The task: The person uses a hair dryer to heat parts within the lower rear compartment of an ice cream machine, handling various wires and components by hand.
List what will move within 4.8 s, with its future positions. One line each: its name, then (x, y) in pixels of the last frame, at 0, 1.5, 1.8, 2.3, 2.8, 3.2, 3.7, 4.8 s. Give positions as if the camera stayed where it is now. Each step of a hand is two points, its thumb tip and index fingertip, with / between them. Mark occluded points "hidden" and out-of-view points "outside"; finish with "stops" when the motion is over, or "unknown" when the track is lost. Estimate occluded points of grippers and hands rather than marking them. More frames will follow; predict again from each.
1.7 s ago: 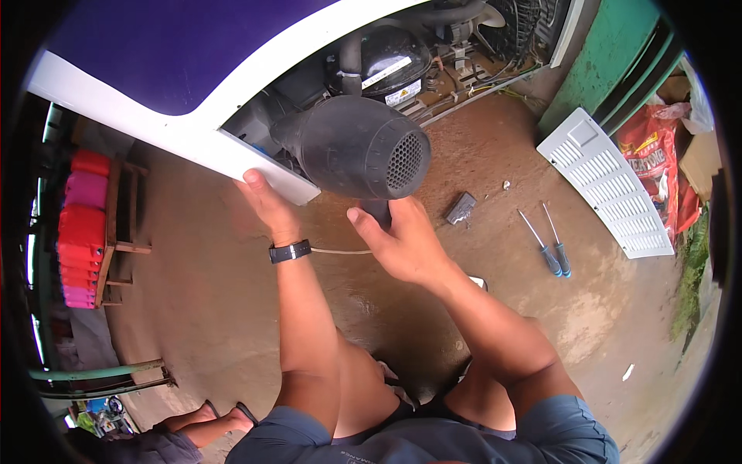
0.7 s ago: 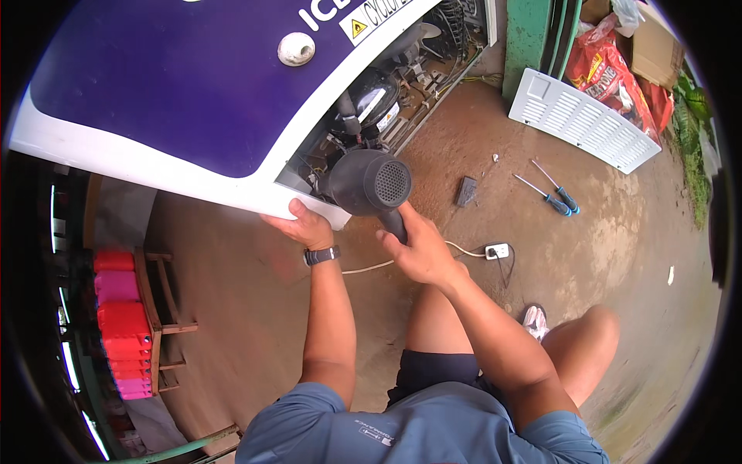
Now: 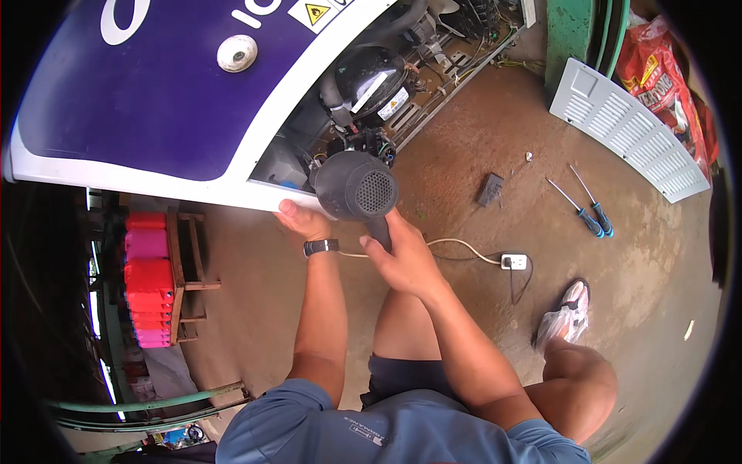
black hair dryer: (355, 188) (342, 210) (348, 205) (357, 202) (372, 195) (362, 167) (357, 180) (330, 207)
left hand: (279, 205)/(277, 186) (290, 206)/(283, 186) (285, 206)/(281, 188) (284, 207)/(277, 189) (293, 200)/(273, 186) (303, 193)/(278, 180) (316, 185)/(278, 177) (299, 203)/(297, 198)
right hand: (367, 239)/(374, 212) (379, 245)/(383, 217) (379, 243)/(381, 216) (383, 239)/(388, 213) (385, 246)/(383, 213) (367, 223)/(376, 195) (383, 219)/(378, 188) (382, 229)/(374, 193)

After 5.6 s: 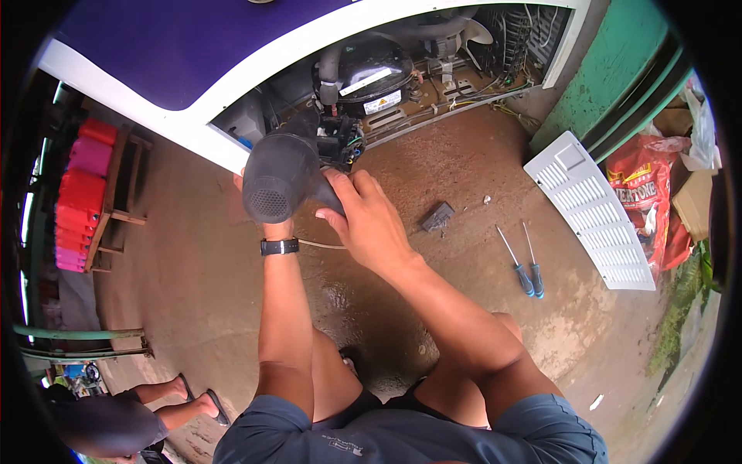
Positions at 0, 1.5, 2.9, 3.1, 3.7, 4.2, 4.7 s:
black hair dryer: (281, 175) (350, 105) (344, 102) (341, 106) (359, 113) (345, 118) (362, 110)
left hand: (263, 169)/(252, 162) (299, 161)/(243, 161) (285, 163)/(243, 164) (285, 164)/(244, 165) (285, 166)/(248, 170) (284, 168)/(247, 173) (280, 171)/(243, 175)
right hand: (324, 214)/(330, 171) (368, 179)/(382, 146) (372, 176)/(381, 148) (372, 176)/(382, 145) (386, 181)/(393, 151) (382, 178)/(386, 144) (394, 169)/(395, 141)

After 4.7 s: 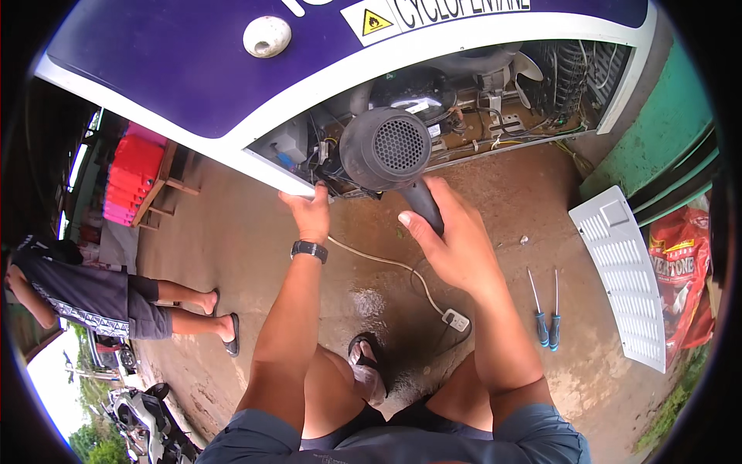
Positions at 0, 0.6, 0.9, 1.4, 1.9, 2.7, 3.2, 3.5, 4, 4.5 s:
black hair dryer: (385, 151) (375, 159) (375, 166) (390, 157) (384, 162) (344, 195) (318, 220) (320, 216) (353, 191) (476, 193)
left hand: (322, 182)/(287, 180) (319, 184)/(290, 181) (322, 179)/(289, 181) (322, 175)/(288, 180) (319, 175)/(285, 180) (306, 179)/(284, 178) unknown
right hand: (407, 214)/(416, 184) (397, 217)/(407, 185) (393, 222)/(406, 190) (400, 220)/(415, 188) (398, 223)/(411, 189) (379, 249)/(390, 216) (365, 266)/(371, 228) (369, 262)/(376, 225) (387, 252)/(399, 217) (482, 242)/(482, 211)

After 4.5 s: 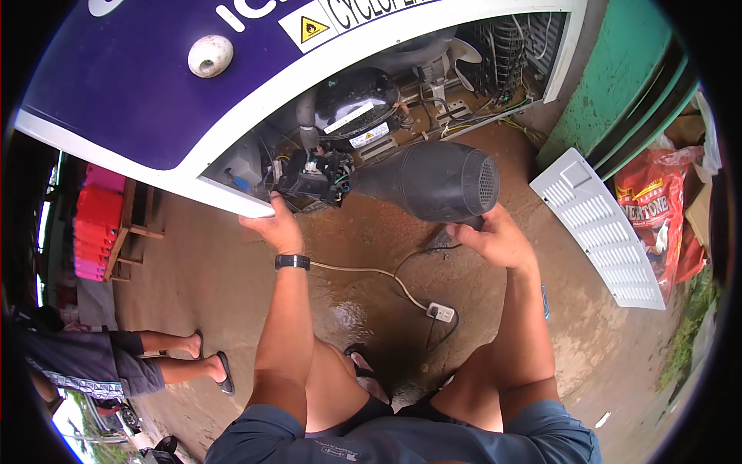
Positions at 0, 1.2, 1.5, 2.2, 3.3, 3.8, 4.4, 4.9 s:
black hair dryer: (435, 182) (318, 225) (306, 218) (298, 215) (290, 225) (294, 220) (294, 216) (298, 216)
left hand: (274, 193)/(242, 203) (276, 193)/(249, 202) (277, 191)/(260, 196) (268, 192)/(254, 197) (262, 195)/(254, 197) (262, 195)/(257, 194) (258, 197)/(259, 193) (266, 202)/(274, 194)
right hand: (450, 229)/(444, 199) (377, 255)/(369, 220) (359, 250)/(355, 219) (351, 252)/(349, 216) (349, 258)/(343, 221) (350, 255)/(344, 217) stops

